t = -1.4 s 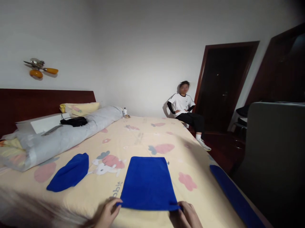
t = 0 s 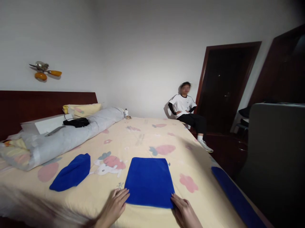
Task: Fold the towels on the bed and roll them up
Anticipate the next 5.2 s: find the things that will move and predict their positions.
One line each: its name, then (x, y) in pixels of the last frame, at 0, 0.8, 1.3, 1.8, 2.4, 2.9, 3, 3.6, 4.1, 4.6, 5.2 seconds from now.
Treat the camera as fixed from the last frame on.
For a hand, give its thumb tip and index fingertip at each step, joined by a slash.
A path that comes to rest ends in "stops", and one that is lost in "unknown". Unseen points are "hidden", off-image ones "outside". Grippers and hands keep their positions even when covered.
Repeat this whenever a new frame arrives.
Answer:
blue towel: (150, 182) (149, 176) (149, 177) (150, 182) (149, 187) (149, 186) (149, 186) (148, 178) (149, 177) (150, 171) (147, 166)
left hand: (122, 202)/(132, 194) (135, 187)/(140, 176) (132, 194)/(136, 182) (123, 194)/(132, 188) (129, 194)/(134, 180) (127, 202)/(135, 187) (123, 201)/(132, 188) (127, 176)/(130, 173) (138, 188)/(145, 174) (131, 172)/(135, 166) (143, 173)/(146, 162)
right hand: (176, 207)/(169, 198) (166, 188)/(161, 179) (171, 198)/(166, 185) (177, 201)/(169, 194) (167, 198)/(164, 183) (173, 204)/(166, 189) (175, 205)/(167, 189) (170, 177)/(166, 171) (159, 186)/(155, 175) (168, 171)/(164, 165) (151, 173)/(147, 162)

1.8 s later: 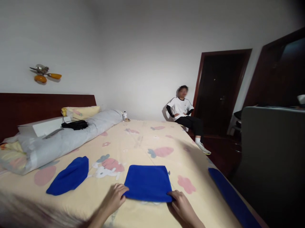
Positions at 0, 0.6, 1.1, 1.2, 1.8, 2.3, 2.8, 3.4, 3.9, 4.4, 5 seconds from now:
blue towel: (148, 183) (147, 188) (147, 188) (147, 187) (146, 180) (148, 179) (148, 172) (146, 168) (146, 168) (151, 163) (165, 188)
left hand: (122, 197)/(131, 190) (127, 196)/(132, 182) (126, 204)/(133, 189) (121, 204)/(131, 190) (126, 178)/(129, 175) (137, 190)/(144, 176) (129, 174)/(134, 168) (142, 175)/(145, 164) (134, 174)/(137, 164) (135, 179)/(137, 174) (160, 217)/(161, 206)
right hand: (175, 202)/(167, 195) (165, 199)/(162, 185) (171, 205)/(164, 191) (173, 206)/(165, 190) (168, 179)/(165, 173) (158, 188)/(153, 176) (166, 172)/(162, 167) (149, 175)/(146, 163) (159, 172)/(156, 164) (167, 155)/(163, 151) (169, 165)/(167, 166)

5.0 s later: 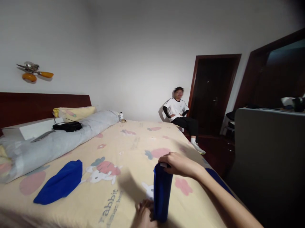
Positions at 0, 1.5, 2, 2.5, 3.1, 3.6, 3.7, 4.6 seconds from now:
blue towel: (163, 192) hidden (211, 195) stops
blue towel: (61, 182) (61, 182) (62, 179) (126, 196) (140, 205) (146, 200) stops
left hand: (158, 222)/(159, 210) (98, 189)/(101, 183) (70, 182)/(72, 182) (144, 193)/(145, 190) (149, 216)/(152, 218) (141, 221)/(144, 204) (136, 217)/(141, 200) (138, 222)/(138, 222)

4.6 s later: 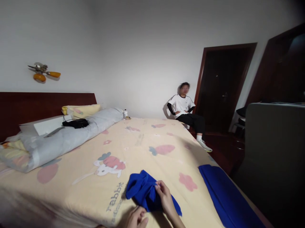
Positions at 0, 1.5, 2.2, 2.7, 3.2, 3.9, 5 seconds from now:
blue towel: (149, 192) (152, 198) (154, 197) (154, 191) (152, 188) stops
left hand: (143, 213)/(143, 213) (105, 197)/(107, 187) (127, 169)/(126, 167) (114, 166)/(113, 165) (110, 155)/(109, 156) (113, 161)/(112, 159) (93, 191)/(88, 195)

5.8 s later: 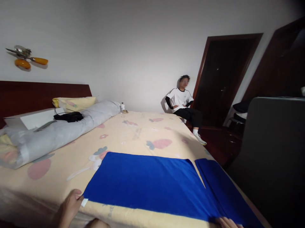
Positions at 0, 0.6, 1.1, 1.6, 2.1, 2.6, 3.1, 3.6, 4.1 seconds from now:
blue towel: (149, 184) (147, 182) (146, 183) (148, 183) (148, 179) stops
left hand: (80, 195)/(80, 194) (144, 186)/(145, 175) (100, 187)/(98, 177) (142, 173)/(144, 163) (114, 159)/(112, 155) (136, 162)/(136, 154) (126, 158)/(124, 153) (114, 156)/(109, 153) (146, 164)/(147, 157)

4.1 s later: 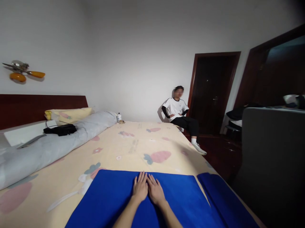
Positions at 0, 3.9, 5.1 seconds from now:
blue towel: (147, 201) (138, 197) (145, 181)
left hand: (144, 182)/(144, 174) (134, 146)/(135, 146) (114, 148)/(114, 145)
right hand: (150, 185)/(148, 176) (168, 210)/(168, 199) (177, 145)/(174, 142)

